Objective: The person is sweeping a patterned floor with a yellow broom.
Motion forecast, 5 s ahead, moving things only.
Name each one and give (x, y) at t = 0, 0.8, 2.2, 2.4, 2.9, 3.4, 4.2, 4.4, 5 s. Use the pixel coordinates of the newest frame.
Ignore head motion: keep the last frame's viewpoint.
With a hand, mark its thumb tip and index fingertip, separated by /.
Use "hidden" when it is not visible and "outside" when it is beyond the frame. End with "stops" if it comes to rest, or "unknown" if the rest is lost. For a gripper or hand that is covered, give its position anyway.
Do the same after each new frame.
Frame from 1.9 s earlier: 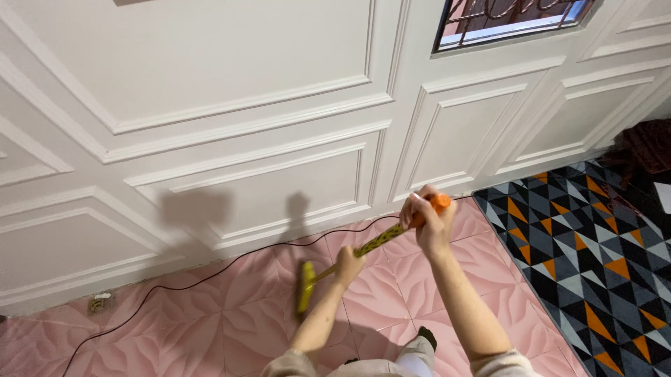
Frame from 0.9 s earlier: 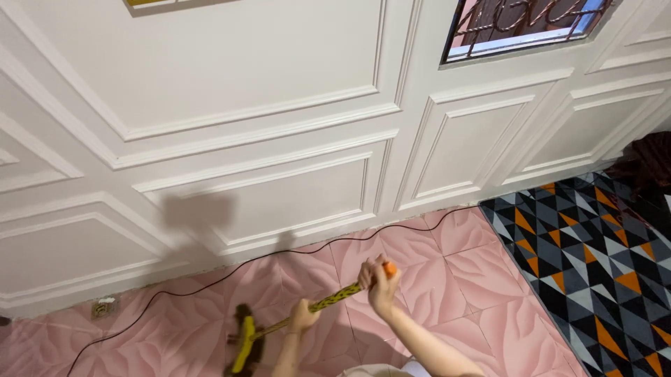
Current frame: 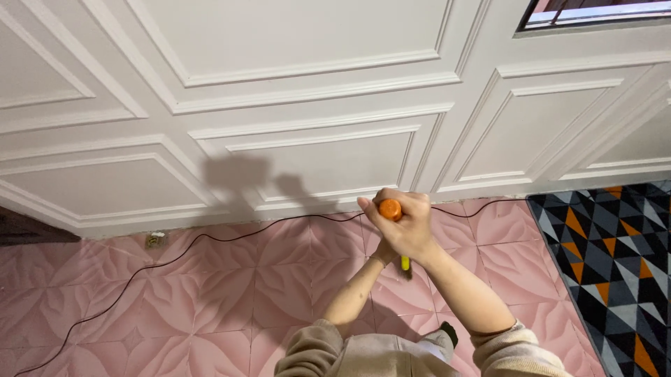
yellow broom: (398, 239) (345, 253) (363, 276) (348, 280) (426, 272) (418, 281) (370, 260) (421, 257) (405, 256)
left hand: (366, 209)/(374, 225) (342, 252)/(341, 260) (363, 271)/(354, 278) (347, 272)/(341, 279) (425, 267)/(426, 268) (421, 286)/(413, 291) (366, 258)/(367, 254) (419, 256)/(419, 257) (405, 258)/(403, 256)
right hand: (365, 201)/(379, 212) (389, 194)/(396, 208) (418, 248)/(424, 261) (407, 263)/(412, 276) (483, 258)/(491, 288) (457, 256)/(464, 281) (441, 231)/(448, 250) (472, 230)/(480, 259) (439, 215)/(449, 234)

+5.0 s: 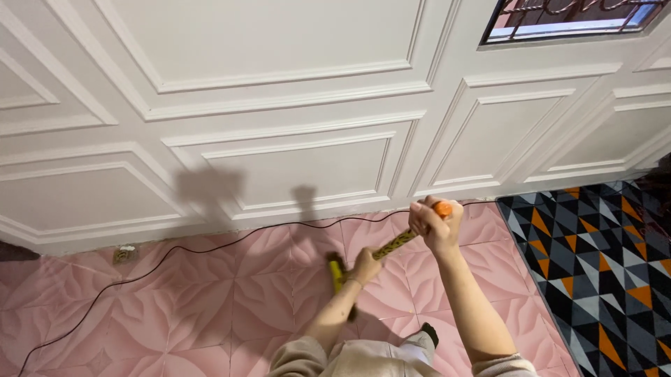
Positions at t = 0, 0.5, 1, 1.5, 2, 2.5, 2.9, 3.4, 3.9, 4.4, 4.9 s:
yellow broom: (384, 250) (355, 255) (377, 259) (417, 258) (355, 264) (355, 274) (424, 253) (388, 245) (335, 255) (372, 242) (397, 248)
left hand: (385, 254)/(383, 253) (351, 255)/(347, 257) (372, 263)/(373, 259) (425, 256)/(417, 265) (354, 264)/(348, 268) (350, 274)/(349, 276) (421, 253)/(416, 260) (394, 248)/(390, 250) (336, 258)/(327, 260) (370, 249)/(366, 253) (406, 251)/(393, 253)
right hand: (414, 206)/(424, 224) (412, 219)/(416, 237) (453, 222)/(463, 250) (421, 218)/(427, 235) (404, 220)/(410, 239) (443, 249)/(444, 265) (483, 208)/(487, 236) (424, 187)/(447, 170) (393, 214)/(393, 208) (449, 182)/(442, 221) (409, 186)/(425, 218)

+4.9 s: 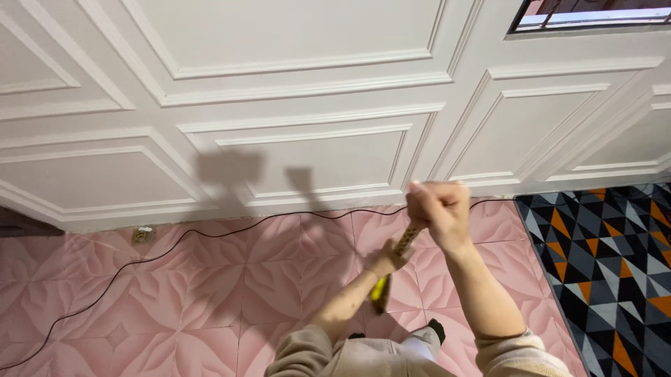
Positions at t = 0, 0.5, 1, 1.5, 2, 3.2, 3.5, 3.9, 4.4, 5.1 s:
yellow broom: (402, 246) (344, 261) (435, 239) (510, 225) (426, 230) (480, 226) (436, 234) (548, 201) (497, 220) (454, 224)
left hand: (412, 248)/(399, 249) (342, 257)/(338, 262) (422, 246)/(422, 248) (490, 239)/(488, 241) (403, 233)/(402, 237) (453, 235)/(449, 238) (411, 234)/(407, 238) (506, 212)/(502, 219) (473, 228)/(469, 235) (426, 222)/(426, 237)
right hand: (413, 184)/(429, 219) (418, 240)/(421, 264) (575, 205)/(569, 241) (643, 177)/(628, 210) (523, 206)/(518, 227) (605, 193)/(593, 213) (539, 218)/(540, 238) outside (618, 169)/(610, 192) (561, 188)/(559, 213)

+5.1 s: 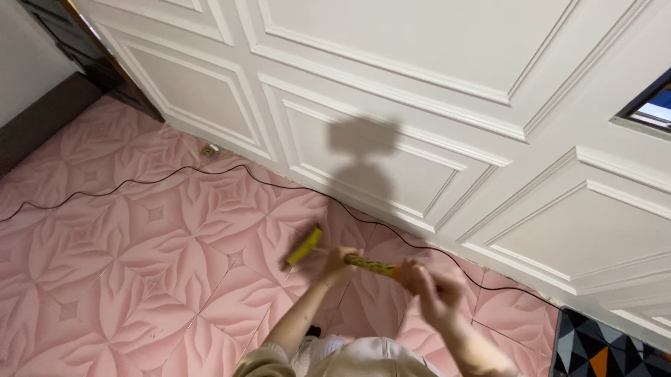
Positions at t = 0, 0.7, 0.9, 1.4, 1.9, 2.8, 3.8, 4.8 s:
yellow broom: (356, 261) (382, 279) (360, 282) (342, 260) (459, 294) (318, 213) (296, 158) (265, 155)
left hand: (363, 254)/(356, 268) (388, 280)/(383, 284) (365, 274)/(359, 280) (345, 248)/(340, 253) (462, 301)/(453, 304) (319, 216)/(321, 216) (309, 174)/(308, 178) (275, 175)/(271, 163)
right hand: (418, 268)/(414, 295) (425, 275)/(423, 298) (409, 308)/(404, 322) (397, 290)/(398, 312) (567, 274)/(541, 321) (350, 225)/(354, 240) (299, 138)/(300, 146) (279, 146)/(277, 147)

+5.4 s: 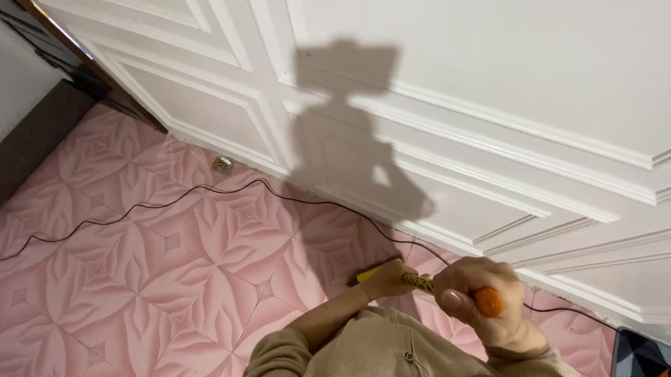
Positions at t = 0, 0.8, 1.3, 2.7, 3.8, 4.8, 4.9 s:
yellow broom: (413, 281) (390, 229) (474, 266) outside outside (392, 366) outside
left hand: (420, 281)/(410, 286) (387, 235)/(384, 233) (477, 285)/(469, 282) outside outside (392, 347)/(395, 341) (419, 373)/(422, 374)
right hand: (446, 288)/(448, 299) (475, 235)/(464, 242) (507, 230)/(507, 242) outside outside outside outside

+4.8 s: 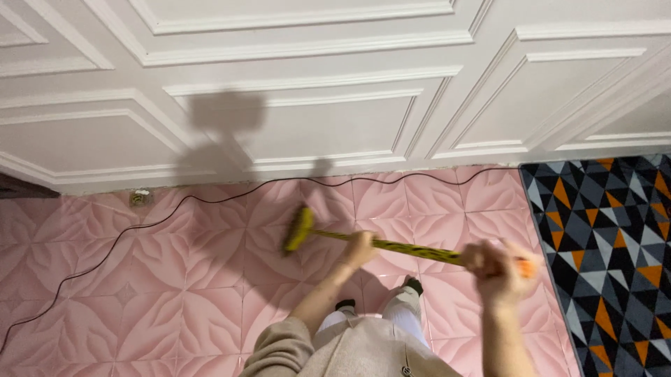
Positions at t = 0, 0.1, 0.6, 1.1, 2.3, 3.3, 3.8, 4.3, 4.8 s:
yellow broom: (386, 245) (411, 252) (368, 251) (342, 253) (363, 260) (408, 187) (328, 214) (405, 238) (397, 253)
left hand: (381, 247)/(381, 242) (409, 249)/(411, 249) (369, 257)/(372, 251) (341, 245)/(340, 250) (356, 251)/(355, 259) (411, 193)/(409, 195) (328, 217)/(325, 218) (403, 244)/(410, 240) (399, 256)/(394, 258)
right hand: (493, 248)/(496, 275) (516, 262)/(512, 299) (418, 239)/(423, 261) (426, 258)/(420, 271) (456, 253)/(455, 274) (428, 147)/(435, 174) (388, 164)/(387, 185) (473, 203)/(482, 246) (463, 230)/(465, 261)

